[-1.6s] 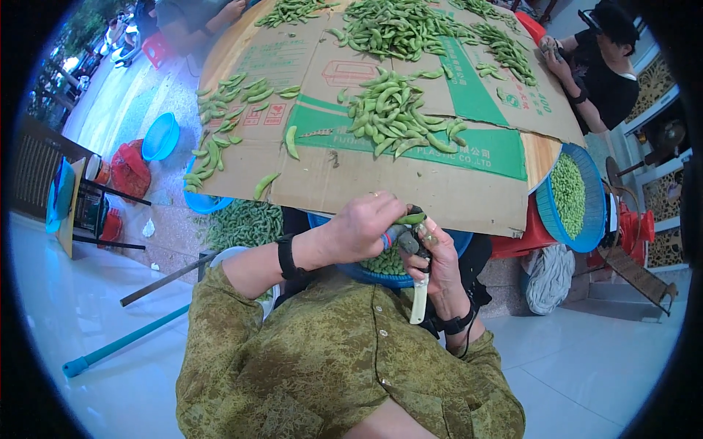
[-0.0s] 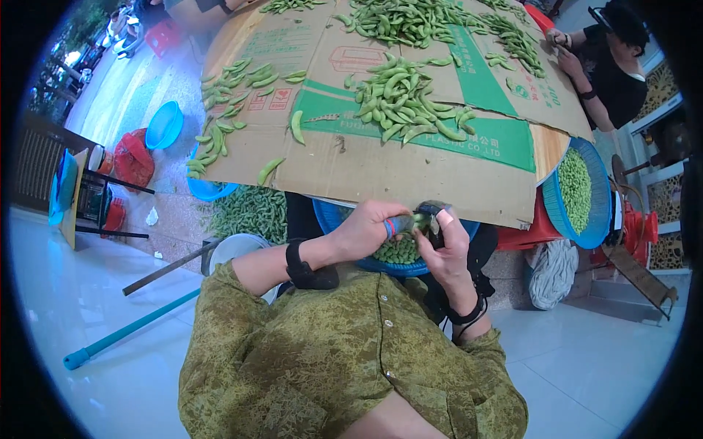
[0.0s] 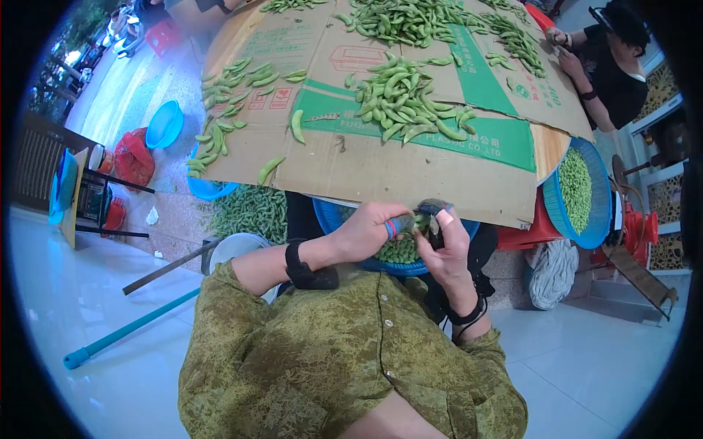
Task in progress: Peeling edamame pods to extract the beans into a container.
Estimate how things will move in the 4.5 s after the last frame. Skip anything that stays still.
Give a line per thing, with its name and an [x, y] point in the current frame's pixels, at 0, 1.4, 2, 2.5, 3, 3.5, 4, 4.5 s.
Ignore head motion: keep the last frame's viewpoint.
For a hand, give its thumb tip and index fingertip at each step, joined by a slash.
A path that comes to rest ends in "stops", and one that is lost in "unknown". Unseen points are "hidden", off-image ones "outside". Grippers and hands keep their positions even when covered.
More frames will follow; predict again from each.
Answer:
small white-handled knife: hidden [425, 233] [420, 268] [422, 272] [431, 278] [434, 285] [427, 275] [434, 274]
green edamame pod: [420, 221] [281, 140] stops
green edamame pod: hidden [393, 143] [420, 197] [422, 204] [420, 207] [416, 214] [424, 203] [409, 208]
left hand: [406, 225]/[414, 225] [377, 151]/[393, 138] [407, 203]/[413, 202] [405, 208]/[412, 204] [410, 211]/[412, 205] [389, 221]/[395, 211] [417, 200]/[416, 196] [414, 213]/[420, 205]
right hand: [417, 231]/[429, 210] [416, 240]/[421, 228] [426, 213]/[418, 189] [426, 221]/[421, 193] [436, 221]/[420, 198] [434, 230]/[410, 205] [431, 218]/[419, 207] [426, 233]/[418, 207]

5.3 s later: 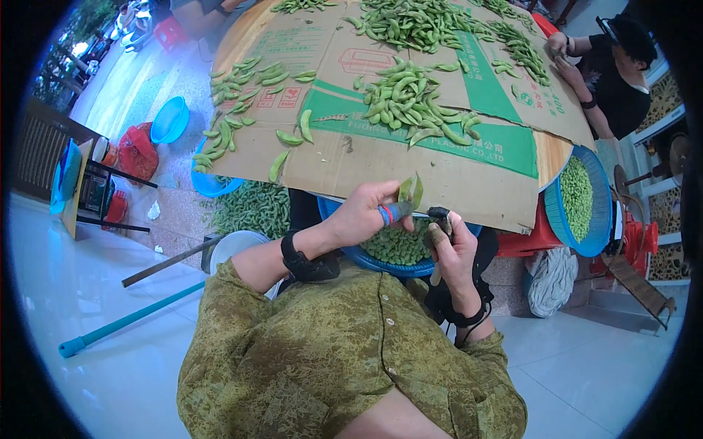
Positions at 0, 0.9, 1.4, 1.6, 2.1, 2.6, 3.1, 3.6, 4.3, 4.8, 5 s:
small white-handled knife: [437, 270] [439, 260] [421, 266] [420, 269] [422, 268] [424, 266] [425, 264] [426, 262] [423, 268] [431, 275] [425, 271]
green edamame pod: [411, 192] [272, 131] stops
green edamame pod: hidden [373, 115] [426, 200] [426, 201] [423, 211] [422, 217] [332, 151] stops
green edamame pod: hidden hidden hidden hidden hidden hidden [374, 110] [423, 172] [435, 200] [435, 208] [432, 202]
left hand: [407, 212]/[415, 209] [367, 121]/[364, 114] [410, 206]/[414, 204] [407, 207]/[412, 204] [406, 210]/[412, 211] [405, 217]/[413, 215] [366, 111]/[363, 105] [405, 173]/[409, 170] [415, 201]/[420, 198] stops
right hand: [432, 229]/[433, 214] [451, 214]/[444, 196] [432, 213]/[420, 192] [430, 217]/[420, 193] [422, 226]/[419, 202] [416, 228]/[422, 209] [419, 225]/[423, 215] [444, 205]/[431, 190] [441, 211]/[428, 193] [448, 216]/[426, 200] [441, 207]/[426, 195]

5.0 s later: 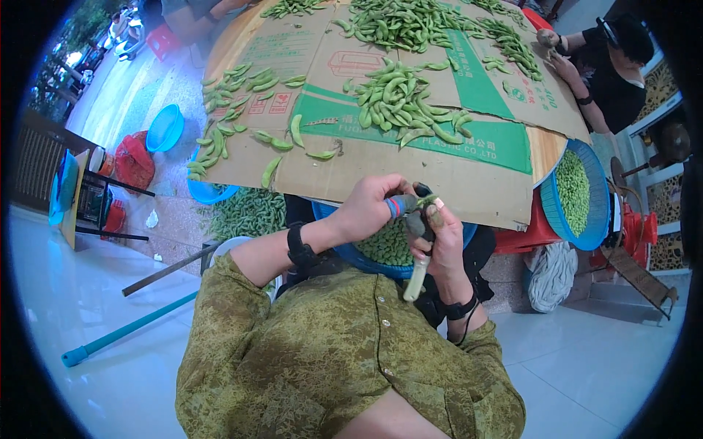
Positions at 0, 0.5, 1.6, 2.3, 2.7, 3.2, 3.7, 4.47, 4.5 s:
small white-handled knife: [420, 271] [421, 257] [423, 259] [424, 257] [426, 260] [429, 262] [431, 265] [426, 276] [426, 276]
green edamame pod: [425, 201] [427, 203] [422, 207] [423, 205] [419, 215] [355, 179] [295, 147] stops
green edamame pod: [413, 135] [413, 135] [413, 135] [413, 135] [413, 135] [413, 135] [424, 139] [436, 198] [436, 198]
left hand: [411, 200]/[412, 199] [405, 208]/[408, 203] [398, 222]/[415, 201] [413, 207]/[413, 208] [404, 221]/[410, 212] [358, 143]/[359, 129] [415, 146]/[414, 137] [416, 201]/[417, 202] [416, 199]/[417, 202]
right hand: [434, 206]/[418, 195] [422, 210]/[422, 208] [422, 211]/[424, 206] [420, 215]/[421, 207] [424, 218]/[432, 204] [418, 232]/[424, 226] [450, 209]/[438, 193] [440, 211]/[426, 193] [441, 210]/[426, 193]

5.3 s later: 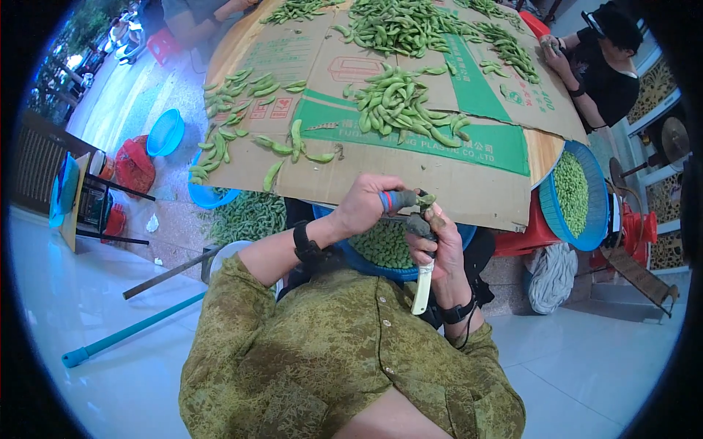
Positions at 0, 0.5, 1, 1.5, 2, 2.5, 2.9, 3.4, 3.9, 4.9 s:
small white-handled knife: [425, 280] [426, 265] [427, 257] [429, 249] [430, 240] [438, 272] [429, 272] [424, 273] [428, 281] [422, 271]
green edamame pod: [425, 200] [420, 207] [422, 221] [424, 228] [368, 191] [311, 155] stops
green edamame pod: [444, 138] [444, 138] [444, 138] [444, 138] [444, 138] [452, 138] [445, 197] [433, 203] [427, 204] [425, 203]
left hand: [408, 198]/[412, 199] [408, 214]/[409, 212] [405, 235]/[410, 224] [395, 246]/[408, 236] [355, 153]/[369, 138] [443, 159]/[438, 148] [431, 195]/[432, 192] [415, 206]/[424, 202] [413, 208]/[420, 201] [411, 207]/[417, 204]
right hand: [433, 208]/[417, 193] [422, 216]/[437, 193] [420, 232]/[426, 214] [426, 237]/[431, 219] [425, 245]/[431, 234] [449, 225]/[439, 209] [453, 214]/[440, 200] [438, 217]/[428, 199] [444, 213]/[427, 195] [430, 214]/[427, 204]

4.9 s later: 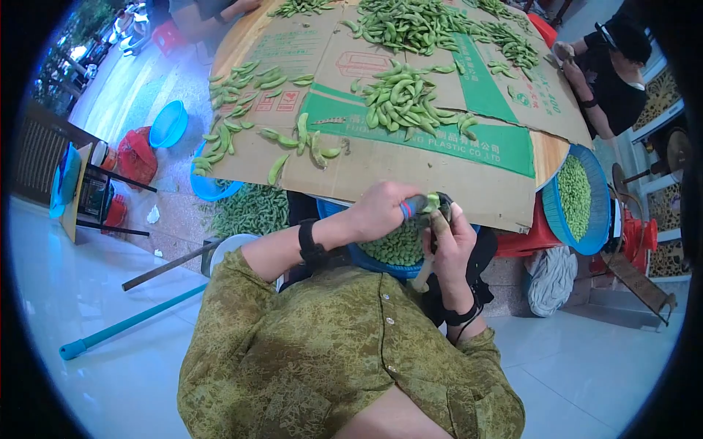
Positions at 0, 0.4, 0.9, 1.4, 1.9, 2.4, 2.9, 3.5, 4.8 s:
small white-handled knife: [425, 270] hidden hidden hidden [427, 240] [440, 240] [442, 239] [431, 265] [418, 268]
green edamame pod: [431, 202] [423, 221] [420, 211] [423, 220] hidden hidden hidden hidden hidden
left hand: [416, 205]/[422, 203] [403, 228]/[416, 219] [409, 226]/[414, 207] [408, 233]/[414, 218] [347, 124]/[351, 114] [387, 116]/[384, 115] [360, 145]/[367, 131] [337, 91]/[349, 85] [409, 209]/[410, 203]
right hand: [435, 213]/[432, 203] [433, 221]/[439, 207] [422, 231]/[428, 220] [420, 235]/[425, 224] [423, 246]/[427, 231] [430, 241]/[437, 233] [428, 241]/[436, 235] [428, 229]/[424, 213] [425, 219]/[419, 193]

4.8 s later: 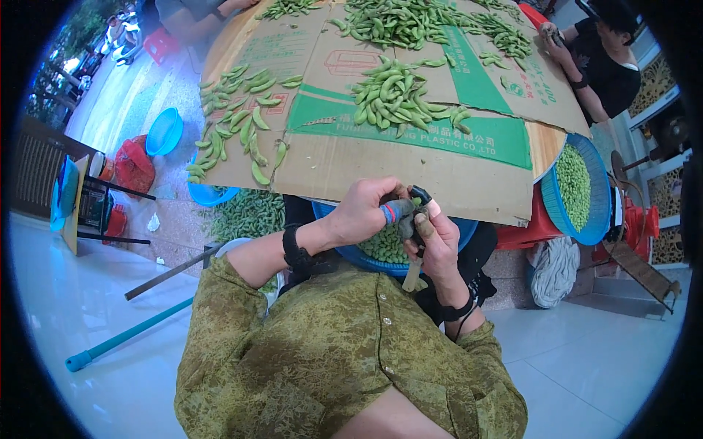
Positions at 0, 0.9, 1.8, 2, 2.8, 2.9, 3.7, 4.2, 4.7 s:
small white-handled knife: [415, 267] hidden [409, 279] [408, 281] [412, 266] [412, 266] [422, 267] [422, 280] [420, 276]
green edamame pod: [415, 202] [413, 219] [315, 158] [296, 147] stops
green edamame pod: hidden hidden [395, 107] [399, 120] [417, 192] [418, 194] [425, 207] [414, 205] [415, 202]
left hand: [404, 208]/[405, 201] [406, 210]/[411, 211] [394, 104]/[389, 98] [398, 123]/[394, 117] [407, 197]/[410, 190] [407, 199]/[409, 194] [405, 203]/[409, 200] [391, 208]/[402, 196] [413, 194]/[416, 193]
right hand: [420, 217]/[413, 191] [412, 225]/[418, 203] [419, 227]/[404, 224] [415, 232]/[400, 229] [427, 213]/[417, 186] [428, 212]/[419, 184] [426, 218]/[416, 196] [429, 213]/[408, 194] [430, 213]/[416, 204]

